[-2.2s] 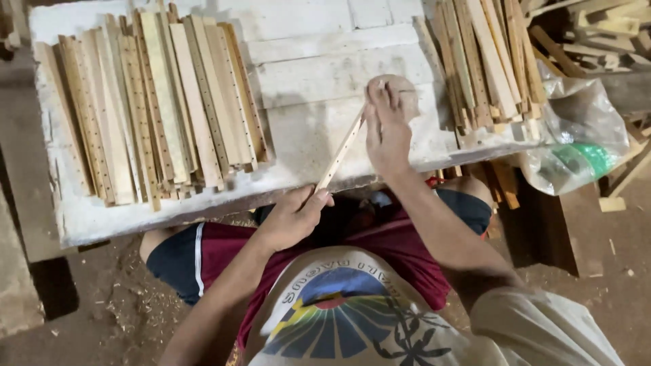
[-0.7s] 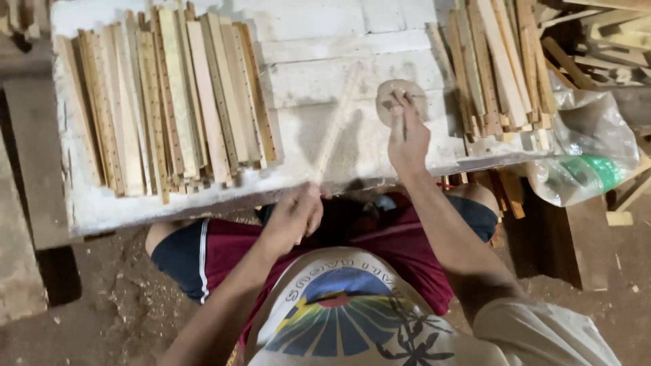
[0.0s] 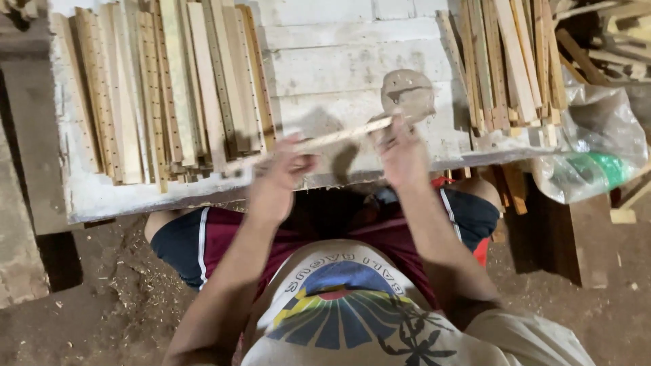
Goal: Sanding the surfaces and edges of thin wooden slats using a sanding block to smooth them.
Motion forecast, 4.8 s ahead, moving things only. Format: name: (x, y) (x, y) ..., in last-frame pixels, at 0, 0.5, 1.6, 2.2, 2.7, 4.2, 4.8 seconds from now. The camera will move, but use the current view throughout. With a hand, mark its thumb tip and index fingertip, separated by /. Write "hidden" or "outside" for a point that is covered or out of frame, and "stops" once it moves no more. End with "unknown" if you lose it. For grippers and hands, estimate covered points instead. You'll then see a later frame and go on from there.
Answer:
pale wooden slat with holes: (310, 145) (351, 138) (332, 149) (341, 137) (338, 135) (123, 96) hidden
small brown sandpaper piece: (388, 127) (411, 106) (354, 130) (333, 146) (385, 106) (252, 140) (307, 117)
left hand: (289, 151)/(299, 139) (314, 179)/(316, 201) (306, 183)/(306, 177) (310, 174)/(301, 166) (303, 174)/(294, 163) (171, 157)/(166, 151) (204, 135)/(185, 115)
right hand: (402, 116)/(398, 119) (415, 112)/(418, 92) (344, 143)/(335, 125) (332, 160)/(313, 143) (373, 114)/(370, 97) (250, 137)/(238, 126) (296, 105)/(289, 103)

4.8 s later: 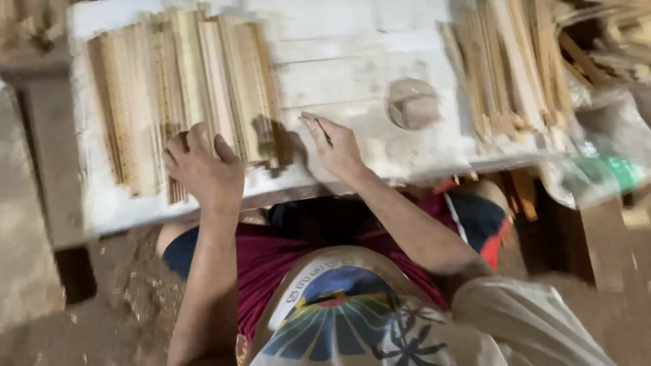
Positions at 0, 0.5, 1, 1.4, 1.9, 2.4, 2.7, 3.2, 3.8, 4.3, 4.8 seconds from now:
yellowish wooden slat with holes: hidden hidden (490, 69) (490, 69) (481, 64) (477, 67) (476, 66) (432, 113) (382, 128) (356, 127) (348, 134)
small brown sandpaper piece: (316, 128) (494, 119) (506, 137) (493, 144) (481, 148) (480, 147) (489, 151) (411, 146) (362, 157) (338, 154) (357, 128)
left hand: (219, 146)/(202, 128) (428, 123)/(423, 115) (492, 120)/(477, 115) (493, 128)/(470, 124) (485, 130)/(468, 131) (470, 128)/(462, 132) (465, 124)/(455, 125) (388, 166)/(390, 168) (343, 170)/(350, 171) (324, 178)/(329, 181) (320, 181)/(326, 182)
right hand: (306, 117)/(299, 115) (503, 105)/(490, 104) (522, 134)/(510, 126) (506, 138)/(496, 133) (496, 137)/(485, 141) (498, 134)/(487, 135) (504, 138)/(493, 137) (418, 136)/(411, 133) (345, 164)/(344, 143) (342, 168)/(325, 145) (347, 137)/(339, 122)

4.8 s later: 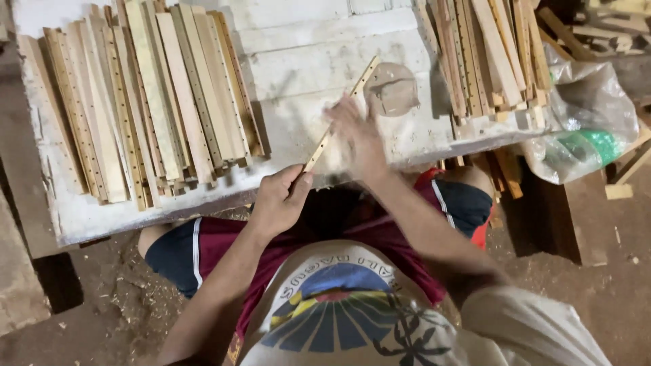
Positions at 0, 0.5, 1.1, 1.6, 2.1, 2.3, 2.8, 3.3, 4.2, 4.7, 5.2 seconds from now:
yellowish wooden slat with holes: (335, 124) (331, 131) (338, 133) (339, 130) (328, 120) (332, 126) (338, 134) (339, 127) (327, 142) (322, 143) (323, 120)
small brown sandpaper piece: (344, 117) (345, 114) (371, 82) (376, 75) (327, 136) (352, 102) (372, 82) (365, 83) (359, 84) (347, 106) (319, 140)
left hand: (309, 176)/(316, 176) (309, 180)/(315, 188) (310, 185)/(318, 195) (310, 186)/(319, 193) (311, 172)/(312, 167) (310, 176)/(314, 178) (311, 188)/(322, 183) (314, 182)/(322, 183) (312, 181)/(302, 210) (306, 172)/(317, 192) (303, 168)/(317, 189)
right hand: (334, 127)/(324, 111) (331, 124)/(323, 103) (360, 80)/(350, 67) (372, 72)/(364, 56) (326, 145)/(311, 125) (348, 112)/(340, 93) (362, 85)/(355, 65) (354, 87)/(347, 72) (352, 91)/(343, 73) (352, 100)/(343, 86) (311, 154)/(298, 136)

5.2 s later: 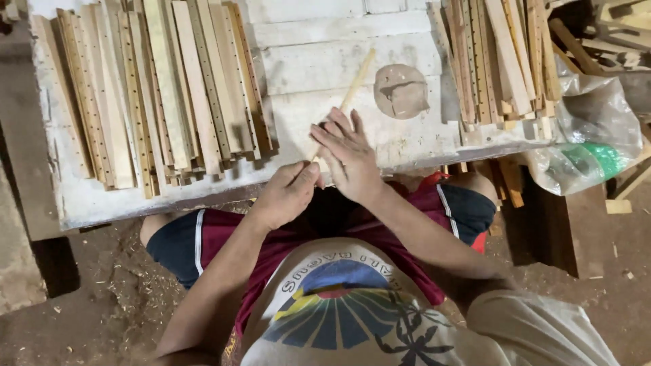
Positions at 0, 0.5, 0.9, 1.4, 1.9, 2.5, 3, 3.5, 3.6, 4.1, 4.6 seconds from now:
yellowish wooden slat with holes: (338, 117) (209, 95) (261, 138) (342, 141) (340, 141) (335, 133) (327, 140) (330, 136) (331, 127) (326, 137) (329, 139)
small brown sandpaper piece: (331, 137) (355, 117) (350, 122) (389, 93) (374, 93) (345, 118) (333, 132) (322, 153) (327, 143) (360, 102) (346, 114)
left hand: (313, 164)/(325, 186) (288, 131)/(289, 117) (291, 125)/(301, 115) (307, 186)/(321, 193) (313, 184)/(322, 197) (305, 177)/(320, 185) (309, 181)/(306, 192) (306, 182)/(303, 191) (306, 180)/(305, 187) (304, 179)/(299, 183) (305, 182)/(297, 192)
right hand: (322, 151)/(310, 132) (365, 108)/(357, 103) (352, 108)/(352, 107) (400, 80)/(387, 78) (366, 94)/(357, 81) (334, 126)/(329, 106) (322, 140)/(315, 121) (314, 160)/(303, 144) (325, 149)/(308, 140) (351, 109)/(341, 92) (340, 121)/(330, 104)

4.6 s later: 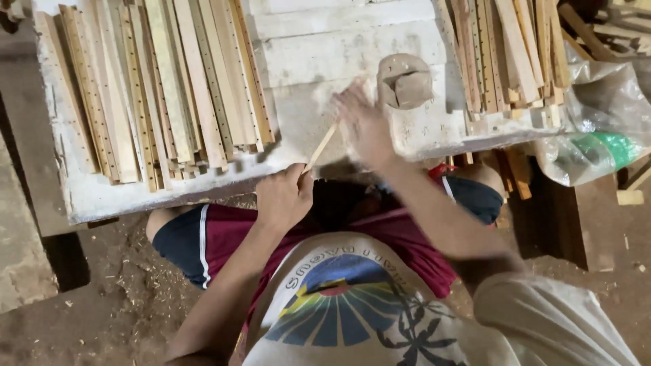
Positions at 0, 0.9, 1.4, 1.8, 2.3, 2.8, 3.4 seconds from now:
yellowish wooden slat with holes: (332, 131) (334, 125) (332, 122) (334, 120) (225, 100) (315, 118) (340, 114)
small brown sandpaper piece: (349, 106) (372, 77) (326, 132) (329, 132) (357, 107) (380, 93) (333, 138)
left hand: (308, 175)/(300, 185) (301, 172)/(295, 177) (303, 158)/(301, 166) (302, 158)/(300, 166) (278, 124)/(273, 122) (253, 144)/(254, 135) (321, 165)/(311, 178)
right hand: (343, 113)/(332, 95) (366, 80)/(357, 69) (315, 144)/(305, 130) (318, 143)/(310, 133) (359, 95)/(358, 93) (394, 78)/(392, 81) (324, 149)/(316, 128)

